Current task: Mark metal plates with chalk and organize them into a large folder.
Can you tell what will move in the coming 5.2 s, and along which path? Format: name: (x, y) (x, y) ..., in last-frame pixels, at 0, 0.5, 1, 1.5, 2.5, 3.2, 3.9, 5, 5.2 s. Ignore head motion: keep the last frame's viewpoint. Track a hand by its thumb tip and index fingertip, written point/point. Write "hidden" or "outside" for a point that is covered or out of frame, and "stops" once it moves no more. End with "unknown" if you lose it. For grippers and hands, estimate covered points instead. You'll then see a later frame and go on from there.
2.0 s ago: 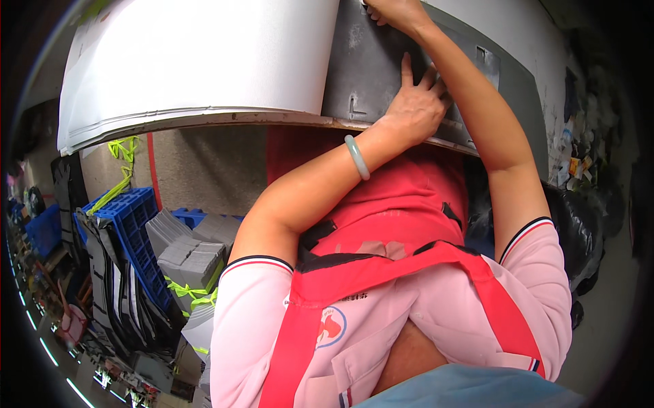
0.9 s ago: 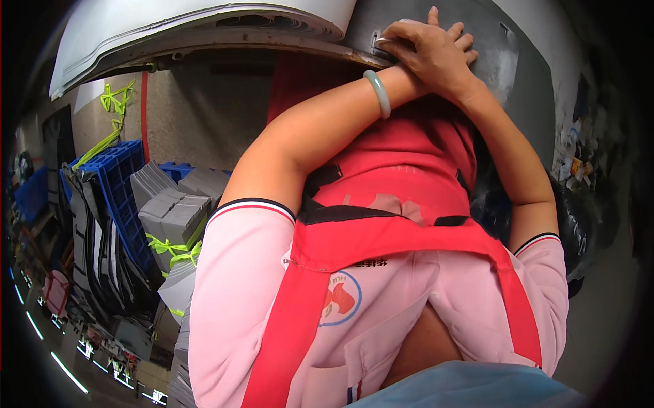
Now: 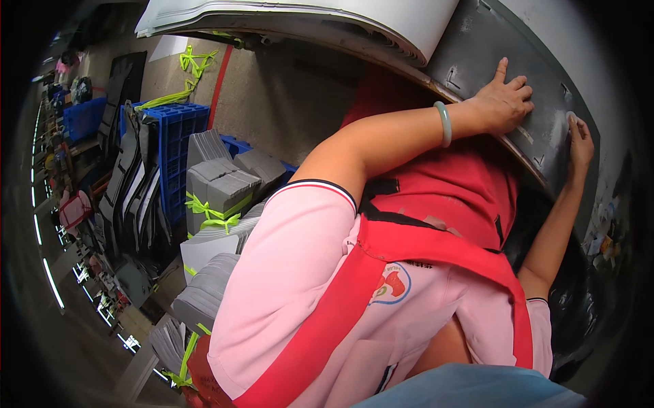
dark gray template plate with corner slots: (513, 76) (535, 106) (563, 138) (561, 141) (537, 126) (537, 131) (537, 134) (598, 171) (586, 146)
small white chalk piece: (570, 116) (559, 107) hidden hidden hidden hidden hidden (590, 174) (581, 180)
large gray sheet with white back: (591, 173) (591, 173) (508, 122) (510, 123) (513, 129) (514, 133) (518, 137) (468, 72) (468, 53)
left hand: (519, 114)/(527, 105) (516, 105)/(529, 97) (488, 122)/(497, 111) (487, 122)/(494, 113) (498, 130)/(499, 119) (494, 124)/(488, 118) (491, 123)/(491, 119) (582, 156)/(579, 151) (579, 101)/(571, 99)
right hand: (571, 116)/(569, 114) (565, 117)/(562, 110) (587, 119)/(581, 104) (587, 124)/(580, 109) (586, 122)/(579, 109) (581, 115)/(572, 104) (588, 126)/(580, 112) (590, 181)/(588, 168) (583, 181)/(579, 167)

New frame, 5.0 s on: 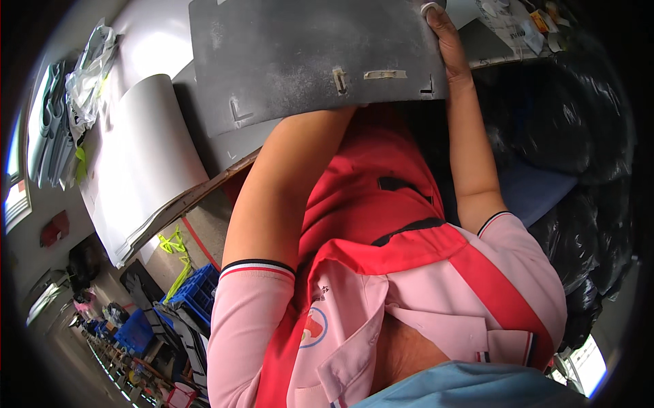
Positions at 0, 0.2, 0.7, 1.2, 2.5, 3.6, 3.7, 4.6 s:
dark gray template plate with corner slots: (322, 46) (336, 29) (362, 21) (301, 75) (287, 106) (289, 97) (300, 91) (269, 84)
small white chalk piece: (428, 9) (440, 22) (458, 20) hidden hidden hidden hidden (377, 74)
large gray sheet with white back: (230, 138) (234, 111) (139, 144) (158, 148) (152, 168) stops
left hand: (372, 25)/(371, 25) outside/(317, 5) (75, 209)/(75, 210) (107, 214)/(101, 214) (259, 145)/(253, 137) (269, 125)/(265, 116) (285, 99)/(279, 97) (292, 76)/(287, 60)
right hand: (436, 15)/(421, 8) (440, 23)/(426, 17) (458, 21)/(440, 16) (360, 8)/(361, 10) (350, 15)/(354, 17) (348, 19)/(352, 20) (349, 18)/(354, 20) (376, 75)/(375, 67)

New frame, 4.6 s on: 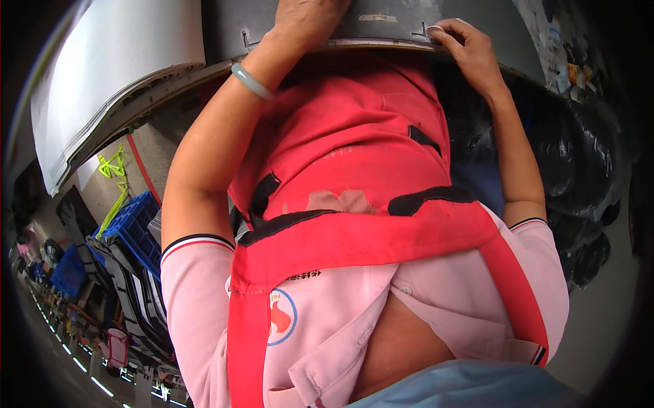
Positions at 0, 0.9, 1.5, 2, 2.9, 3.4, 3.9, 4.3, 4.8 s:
small white chalk piece: (433, 31) outside outside outside outside outside (267, 36) (269, 32) outside
left hand: outside outside (342, 1)/outside outside (365, 5)/outside (370, 6)/outside outside (413, 4)/outside outside
right hand: (433, 31)/(434, 24) outside outside outside outside outside (263, 26)/(272, 19) (275, 33)/(276, 21) outside

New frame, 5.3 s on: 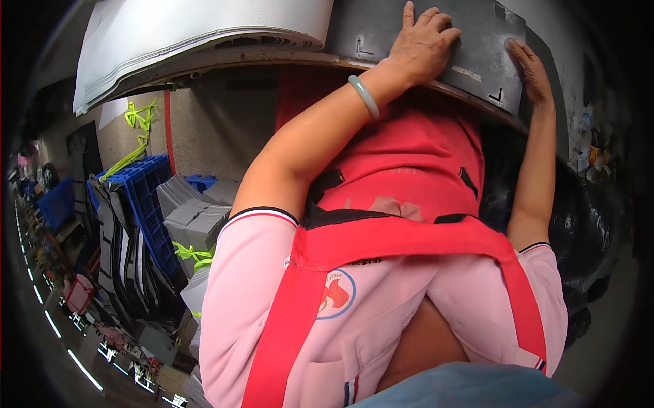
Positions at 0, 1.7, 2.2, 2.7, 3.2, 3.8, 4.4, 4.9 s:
dark gray template plate with corner slots: (434, 36) (516, 33) (450, 25) (425, 42) (424, 50) (419, 50) (418, 39) (420, 34)
small white chalk piece: (510, 42) hidden (548, 44) hidden hidden hidden hidden (511, 45)
large gray sheet with white back: (552, 87) outside (188, 11) outside stops
right hand: (513, 40)/(506, 37) (599, 110)/(596, 94) (553, 52)/(540, 42) (501, 29)/(500, 32) unknown

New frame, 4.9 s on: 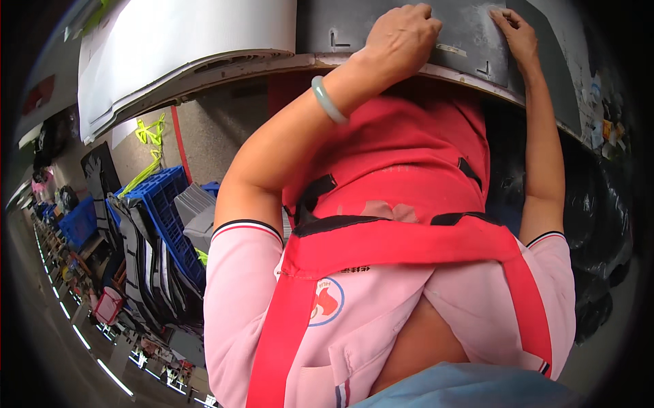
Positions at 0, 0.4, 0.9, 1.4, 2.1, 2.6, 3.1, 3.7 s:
small white chalk piece: (495, 11) (483, 31) (476, 67) (487, 64) outside outside outside outside
left hand: (431, 38)/(429, 33) (418, 22)/(420, 11) (417, 23)/(424, 7) (420, 21)/(425, 5) (416, 29)/(428, 14) (419, 29)/(428, 14) (424, 32)/(433, 16) (426, 34)/(434, 14)
right hand: (492, 13)/(490, 12) (487, 36)/(485, 34) (480, 68)/(482, 62) (481, 63)/(483, 62) outside outside outside outside

